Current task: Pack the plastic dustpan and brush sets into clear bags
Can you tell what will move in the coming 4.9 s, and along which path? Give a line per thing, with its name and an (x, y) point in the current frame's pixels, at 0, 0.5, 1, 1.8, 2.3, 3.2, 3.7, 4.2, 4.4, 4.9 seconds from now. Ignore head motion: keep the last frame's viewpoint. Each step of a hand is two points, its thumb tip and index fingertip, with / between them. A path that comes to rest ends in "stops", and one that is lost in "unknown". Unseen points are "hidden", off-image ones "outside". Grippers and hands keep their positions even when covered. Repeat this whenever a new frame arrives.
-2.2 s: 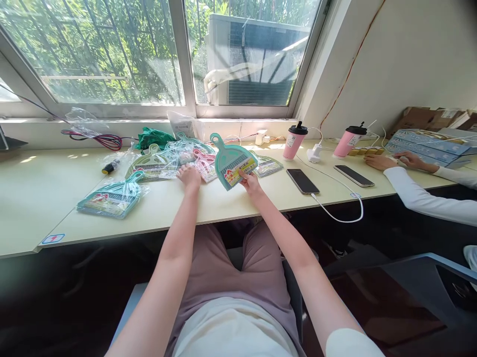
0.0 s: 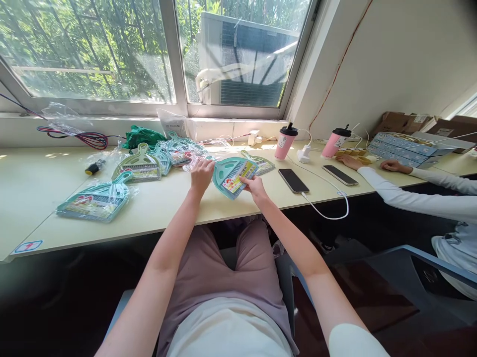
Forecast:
teal dustpan and brush set: (233, 175) (232, 170) (238, 165) (224, 171) (236, 165) (238, 162) (234, 165) (237, 164) (237, 164) (228, 162)
clear plastic bag: (201, 159) (216, 158) (232, 156) (221, 167) (237, 166) (239, 164) (234, 167) (237, 166) (237, 166) (231, 166)
right hand: (237, 178)/(242, 176) (235, 176)/(240, 174) (241, 171)/(245, 169) (229, 178)/(233, 176) (238, 172)/(243, 169) (250, 169)/(251, 167) (245, 171)/(247, 168) (248, 168)/(250, 166) (249, 169)/(249, 167) (255, 170)/(254, 173)

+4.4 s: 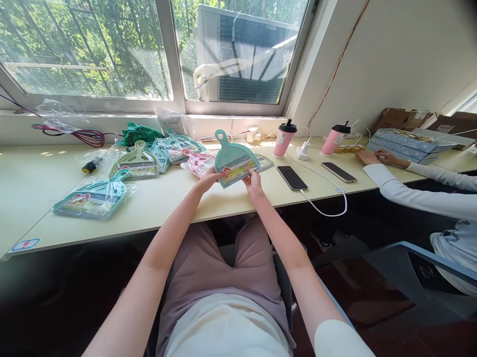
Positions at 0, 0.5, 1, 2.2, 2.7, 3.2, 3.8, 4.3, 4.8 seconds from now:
teal dustpan and brush set: (235, 162) (225, 160) (233, 166) (243, 165) (242, 166) (240, 165) (236, 160) (247, 160) (257, 160)
clear plastic bag: (235, 164) (228, 164) (233, 169) (243, 167) (242, 168) (240, 166) (236, 162) (247, 160) (257, 160)
left hand: (230, 174)/(228, 169) (221, 171)/(219, 164) (225, 178)/(224, 171) (232, 173)/(235, 170) (232, 170)/(228, 172) (237, 172)/(232, 168) (230, 165)/(226, 163) (194, 169)/(184, 166) unknown
right hand: (247, 167)/(248, 165) (253, 167)/(252, 170) (256, 172)/(256, 175) (256, 168)/(256, 172) (253, 171)/(253, 171) (246, 174)/(253, 170) (243, 169)/(245, 171) unknown

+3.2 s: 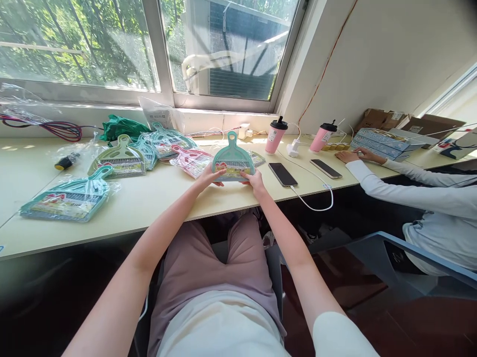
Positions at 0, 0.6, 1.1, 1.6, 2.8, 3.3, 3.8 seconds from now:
teal dustpan and brush set: (233, 162) (228, 157) (239, 157) (249, 157) stops
clear plastic bag: (233, 164) (228, 159) (239, 158) (249, 157) stops
pink dustpan: (194, 162) (194, 162) (193, 163) (201, 159) (206, 161) (188, 156) (199, 155)
pink brush with white bristles: (193, 161) (193, 161) (192, 162) (201, 158) (207, 160) (187, 155) (198, 154)
clear plastic bag: (193, 164) (193, 164) (193, 164) (201, 165) (208, 165) (190, 158) (200, 159)
left hand: (229, 170)/(224, 165) (222, 162)/(217, 160) (184, 166)/(173, 163) unknown

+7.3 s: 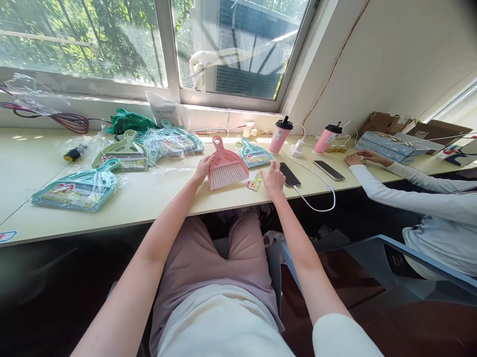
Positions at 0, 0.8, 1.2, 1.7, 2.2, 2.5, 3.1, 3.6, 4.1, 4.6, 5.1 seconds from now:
pink dustpan: (226, 168) (227, 176) (227, 178) (218, 174) (224, 180) (223, 178) (215, 163) stops
pink brush with white bristles: (225, 168) (229, 173) (229, 175) (228, 178) (264, 184) (265, 184) (215, 160) stops
left hand: (218, 154)/(219, 159) (226, 159)/(226, 166) (225, 169)/(226, 171) (215, 165)/(215, 169) (217, 167)/(214, 168) (211, 170)/(211, 170) (205, 149)/(208, 155) (211, 154)/(210, 156) (209, 155)/(209, 158) (213, 160)/(212, 157) (214, 161)/(210, 153)
right hand: (261, 171)/(265, 165) (236, 162)/(241, 173) (237, 165)/(241, 177) (234, 156)/(237, 173) (269, 178)/(267, 181) (271, 181)/(272, 180) (222, 147)/(224, 150) (214, 151)/(216, 151) (214, 150)/(216, 153) (252, 173)/(251, 168) (255, 183)/(257, 178)

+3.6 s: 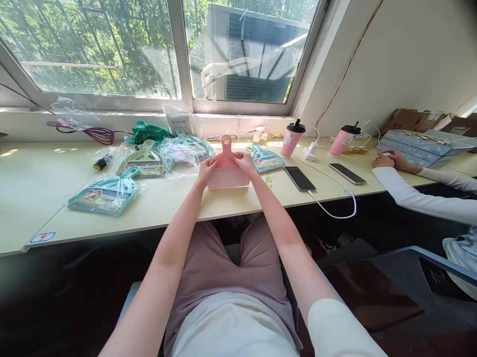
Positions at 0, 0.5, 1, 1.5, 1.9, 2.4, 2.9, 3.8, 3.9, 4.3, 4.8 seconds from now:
pink dustpan: (227, 170) (226, 171) (229, 169) (225, 168) (224, 166) (223, 164) (226, 164) (227, 162) stops
colorful paper label card: (269, 181) (269, 181) (267, 187) (271, 191) (238, 175) (230, 172) (232, 170) (231, 170) (231, 170) (233, 168) (237, 166)
left hand: (222, 159)/(221, 161) (221, 161)/(220, 164) (224, 166)/(223, 162) (225, 166)/(222, 159) (223, 165)/(217, 158) (226, 167)/(216, 159) (223, 158)/(219, 158) (224, 172)/(217, 158) (223, 171)/(217, 157) (223, 170)/(218, 155) (215, 158)/(208, 151)
right hand: (225, 156)/(228, 156) (225, 155)/(227, 158) (264, 177)/(262, 172) (266, 187)/(268, 182) (235, 172)/(237, 163) (231, 166)/(240, 161) (232, 166)/(241, 161) (240, 164)/(249, 160) (242, 162)/(248, 161) (231, 166)/(236, 163) (234, 166)/(240, 161)

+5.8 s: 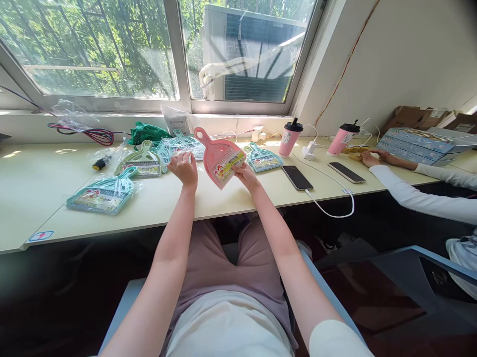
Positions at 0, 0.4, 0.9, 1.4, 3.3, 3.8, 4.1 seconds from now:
pink dustpan: (222, 161) (219, 169) (219, 177) (224, 165) (229, 159) stops
pink brush with white bristles: (221, 160) (218, 168) (217, 176) (222, 163) (228, 157) stops
colorful paper label card: (228, 166) (225, 172) (225, 179) (228, 169) (233, 164) stops
clear plastic bag: (181, 155) (179, 159) (180, 163) (207, 152) (227, 156) (230, 159) (227, 160)
left hand: (192, 154)/(195, 153) (182, 155)/(183, 151) (176, 156)/(178, 151) (211, 153)/(208, 148) unknown
right hand: (230, 167)/(234, 161) (227, 173)/(230, 166) (227, 178)/(228, 170) (229, 169)/(234, 164) (234, 163)/(238, 157) (237, 164)/(241, 157) (236, 168)/(238, 159)

